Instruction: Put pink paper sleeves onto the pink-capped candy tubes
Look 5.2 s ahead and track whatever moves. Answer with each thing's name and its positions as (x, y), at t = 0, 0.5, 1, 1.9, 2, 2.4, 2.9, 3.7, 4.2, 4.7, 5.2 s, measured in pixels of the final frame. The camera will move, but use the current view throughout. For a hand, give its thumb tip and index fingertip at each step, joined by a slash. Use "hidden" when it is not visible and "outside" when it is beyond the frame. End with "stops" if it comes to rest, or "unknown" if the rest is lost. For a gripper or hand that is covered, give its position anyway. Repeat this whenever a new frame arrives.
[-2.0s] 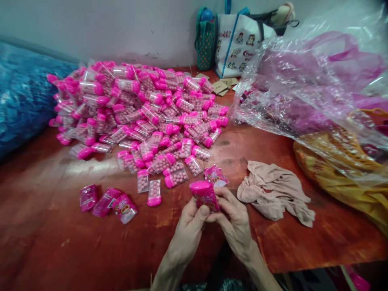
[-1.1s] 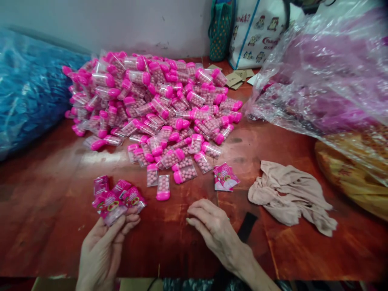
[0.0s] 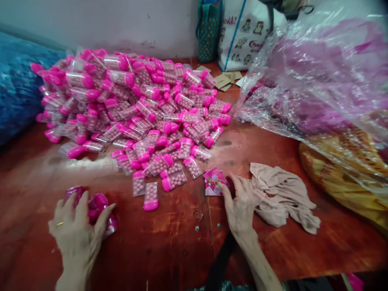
candy tube in pink sleeve: (91, 212) (82, 226) stops
pink printed sleeve: (215, 180) (215, 180) (274, 185) (235, 192) (226, 192) (219, 197) (213, 194) (173, 196) (164, 193) stops
left hand: (109, 206)/(91, 188) (210, 207)/(215, 195) (243, 207)/(247, 193) (244, 206)/(239, 187) (232, 196)/(233, 191) (219, 194)/(220, 190) (215, 194)/(207, 186) (178, 195)/(178, 195) (160, 188)/(159, 187) (156, 188)/(159, 185) (156, 189)/(156, 185)
right hand: (222, 184)/(226, 175) (226, 182)/(223, 185) (282, 191)/(265, 191) (247, 203)/(239, 199) (241, 203)/(233, 201) (230, 203)/(226, 200) (224, 202)/(221, 202) (186, 200)/(187, 201) (195, 173)/(196, 167) (194, 172)/(195, 171) (185, 178)/(191, 167)

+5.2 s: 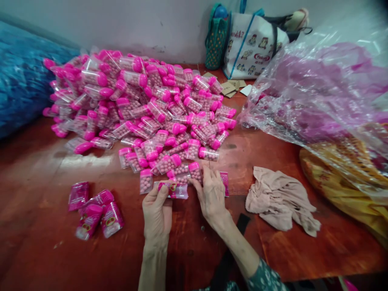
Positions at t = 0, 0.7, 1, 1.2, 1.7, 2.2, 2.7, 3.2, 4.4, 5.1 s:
pink printed sleeve: (174, 190) (173, 190) (176, 191) (176, 190) (172, 184) (173, 184) (180, 183) (182, 181) (180, 178) (184, 179)
pink-capped candy tube: (196, 172) (197, 198) (200, 199) (200, 199) (193, 196) (188, 195) (188, 193) (191, 194) (186, 190) (189, 189)
left hand: (168, 186)/(167, 182) (170, 186)/(168, 183) (173, 187)/(172, 184) (175, 186)/(172, 181) (176, 185)/(176, 178) (173, 190)/(183, 182) (185, 191)/(193, 187) (187, 190)/(192, 187) (181, 188)/(193, 185) (187, 191)/(194, 186)
right hand: (193, 177)/(199, 167) (198, 202)/(196, 191) (201, 203)/(197, 194) (200, 204)/(196, 193) (194, 202)/(191, 190) (191, 205)/(188, 191) (194, 206)/(193, 191) (190, 204)/(191, 196) (194, 200)/(188, 211) (195, 200)/(189, 208)

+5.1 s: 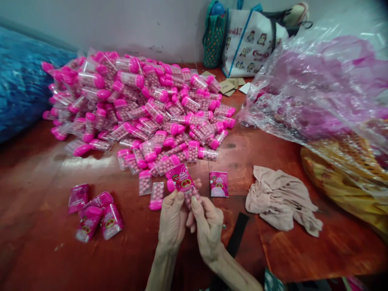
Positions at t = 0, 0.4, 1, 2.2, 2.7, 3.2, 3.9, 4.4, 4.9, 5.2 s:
pink printed sleeve: (182, 179) (178, 180) (181, 179) (187, 179) (186, 187) (181, 185) (182, 186) stops
right hand: (193, 201)/(187, 209) (190, 201)/(186, 211) (191, 199)/(189, 212) (194, 195)/(192, 204) (194, 196)/(188, 197) (194, 196)/(186, 203) (193, 199)/(185, 212) (193, 200)/(184, 213) (193, 199)/(181, 208) (193, 200)/(182, 212)

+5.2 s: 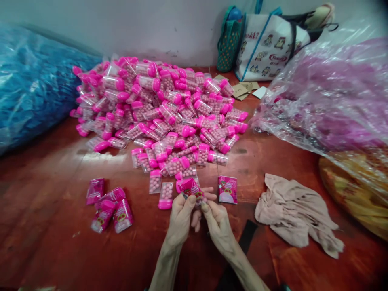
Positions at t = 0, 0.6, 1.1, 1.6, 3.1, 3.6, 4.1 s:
pink printed sleeve: (193, 191) (192, 190) (127, 216) (134, 210) stops
pink-capped candy tube: (193, 191) (192, 190) (127, 216) (134, 210) stops
left hand: (194, 195)/(207, 192) (197, 197)/(209, 193) (135, 221)/(135, 219) (131, 211)/(112, 203) (248, 206)/(248, 196) (223, 194)/(225, 189) (222, 192)/(223, 189)
right hand: (202, 203)/(191, 214) (203, 208)/(192, 218) (232, 228)/(225, 214) (276, 219)/(280, 202) (292, 212)/(295, 204) (234, 192)/(236, 196) (243, 191)/(236, 198)

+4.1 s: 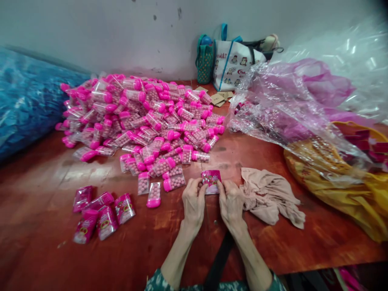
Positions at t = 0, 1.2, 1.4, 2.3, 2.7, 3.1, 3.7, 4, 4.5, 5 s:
pink printed sleeve: (211, 181) (199, 194) (198, 195) (192, 198) (191, 197) (191, 195) (191, 201) (184, 201) (188, 199) (152, 199)
left hand: (204, 185)/(206, 183) (203, 191)/(201, 194) (202, 193)/(200, 195) (198, 190)/(194, 193) (192, 193)/(187, 188) (185, 189)/(186, 189) (186, 189)/(185, 193) (176, 186)/(174, 188) (177, 189)/(180, 189) (150, 194)/(148, 192)
right hand: (222, 182)/(218, 190) (201, 201)/(202, 210) (202, 201)/(203, 212) (199, 201)/(193, 205) (199, 201)/(191, 201) (199, 200)/(193, 201) (199, 201)/(194, 207) (198, 203)/(194, 194) (198, 200)/(192, 199) (188, 195)/(179, 186)

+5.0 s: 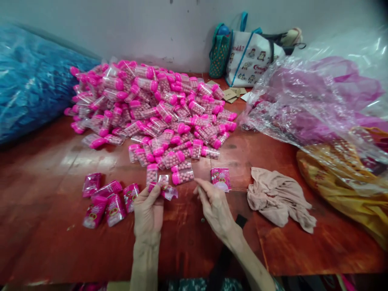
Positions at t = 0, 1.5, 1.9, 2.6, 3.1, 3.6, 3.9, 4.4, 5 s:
pink printed sleeve: (162, 191) (174, 188) (178, 186) (177, 182) (176, 181) (181, 179) stops
pink-capped candy tube: (183, 175) (199, 195) (202, 194) (201, 189) (197, 192) (195, 191) (196, 190) (195, 190) (192, 189)
left hand: (161, 186)/(159, 184) (176, 187)/(174, 175) (178, 186)/(179, 176) (184, 183)/(186, 178) (186, 188)/(186, 181) (190, 186)/(189, 184) (189, 184)/(189, 183) (193, 186)/(191, 185) (191, 185)/(191, 189)
right hand: (199, 189)/(190, 180) (198, 196)/(198, 192) (199, 199)/(199, 191) (198, 195)/(199, 184) (193, 199)/(194, 188) (192, 197)/(193, 187) (192, 196)/(194, 187) (192, 197)/(195, 187) (193, 194)/(189, 192)

